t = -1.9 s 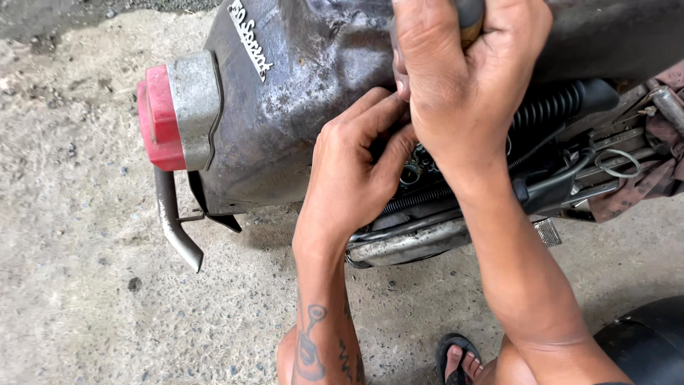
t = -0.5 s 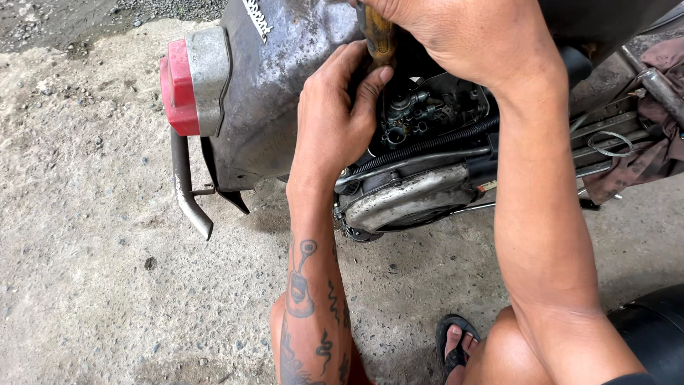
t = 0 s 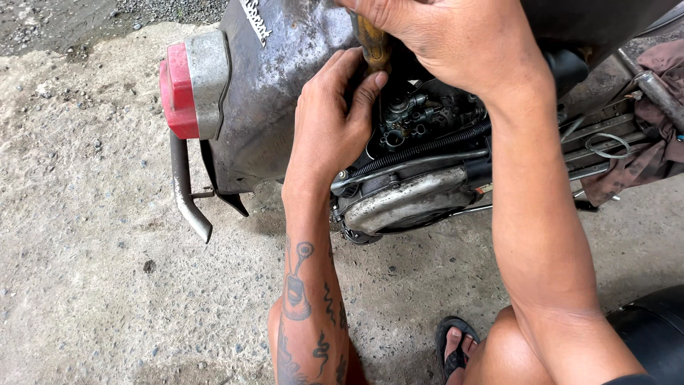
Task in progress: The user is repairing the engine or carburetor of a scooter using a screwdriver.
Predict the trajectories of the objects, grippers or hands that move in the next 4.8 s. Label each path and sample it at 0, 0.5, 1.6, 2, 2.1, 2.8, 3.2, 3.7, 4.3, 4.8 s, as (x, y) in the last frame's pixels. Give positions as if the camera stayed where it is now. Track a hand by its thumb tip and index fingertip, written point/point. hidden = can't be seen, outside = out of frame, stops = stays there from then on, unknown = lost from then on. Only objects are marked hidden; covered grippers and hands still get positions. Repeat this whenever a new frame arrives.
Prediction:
screwdriver with worn yellow and black handle: (374, 45) (380, 39) (317, 45) (356, 53) (359, 48) (326, 41) (363, 19) (420, 9) (429, 8) (431, 14)
left hand: (378, 74)/(360, 90) (393, 63)/(369, 61) (355, 89)/(322, 106) (382, 85)/(357, 96) (392, 84)/(366, 94) (325, 54)/(325, 86) (362, 86)/(350, 86) (431, 60)/(405, 56) (432, 59)/(406, 60) (434, 60)/(411, 56)

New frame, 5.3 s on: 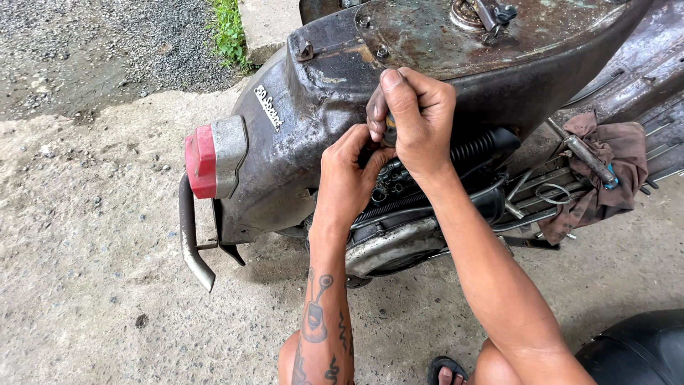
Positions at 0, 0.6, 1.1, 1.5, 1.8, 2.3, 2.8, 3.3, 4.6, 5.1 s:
screwdriver with worn yellow and black handle: (389, 128) (374, 139) (370, 137) (377, 150) (374, 135) (352, 139) (350, 141) (341, 147) (373, 149) (423, 134)
left hand: (393, 149)/(379, 149) (385, 151)/(368, 157) (378, 144)/(369, 150) (380, 150)/(366, 157) (376, 150)/(370, 152) (359, 153)/(353, 163) (360, 153)/(353, 164) (348, 159)/(343, 170) (374, 153)/(371, 163) (418, 148)/(403, 155)
right hand: (386, 72)/(381, 118) (335, 101)/(355, 136) (338, 86)/(357, 137) (348, 97)/(364, 142) (338, 103)/(355, 137) (326, 91)/(337, 138) (320, 106)/(332, 144) (318, 99)/(326, 145) (342, 112)/(358, 150) (409, 102)/(408, 133)

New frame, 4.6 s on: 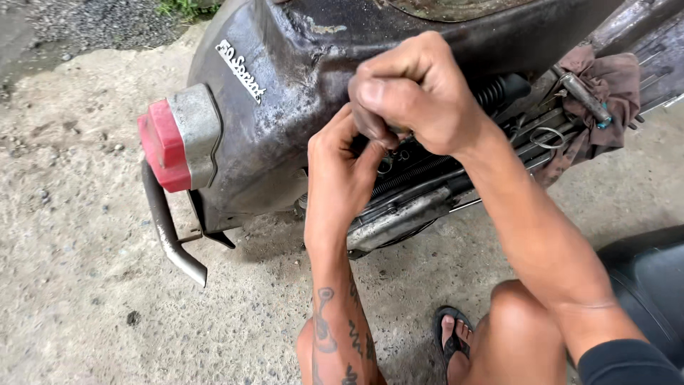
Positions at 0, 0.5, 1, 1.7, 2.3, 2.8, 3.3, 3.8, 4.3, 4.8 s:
screwdriver with worn yellow and black handle: (398, 128) (458, 102) (441, 114) (433, 117) (429, 115) (420, 111) stops
left hand: (392, 130)/(389, 143) (443, 118)/(425, 128) (436, 121)/(421, 136) (430, 126)/(414, 139) (427, 125)/(408, 137) (425, 123)/(402, 138) (417, 123)/(398, 142) (396, 114)/(398, 96) (412, 124)/(397, 125) (402, 115)/(400, 115)
right hand: (362, 84)/(382, 134) (458, 63)/(442, 103) (439, 63)/(435, 118) (423, 70)/(426, 121) (421, 64)/(424, 117) (420, 56)/(415, 109) (402, 59)/(416, 118) (401, 42)/(407, 109) (403, 55)/(405, 114) (406, 48)/(410, 116)

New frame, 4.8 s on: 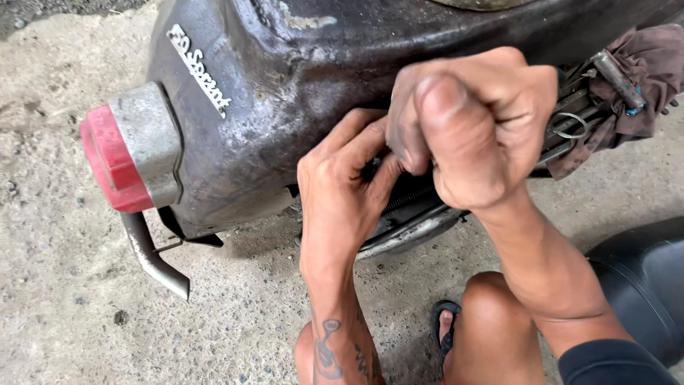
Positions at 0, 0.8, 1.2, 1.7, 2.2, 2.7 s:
screwdriver with worn yellow and black handle: (430, 158) (423, 168) (414, 181) (417, 236) (344, 327) (401, 282)
left hand: (407, 142)/(405, 141) (401, 146)/(396, 150) (417, 173)/(394, 190) (438, 281)/(405, 246) (418, 356)/(377, 278) outside/(508, 286)
right hand: (420, 90)/(419, 165) (405, 103)/(413, 170) (400, 156)/(414, 208) unknown

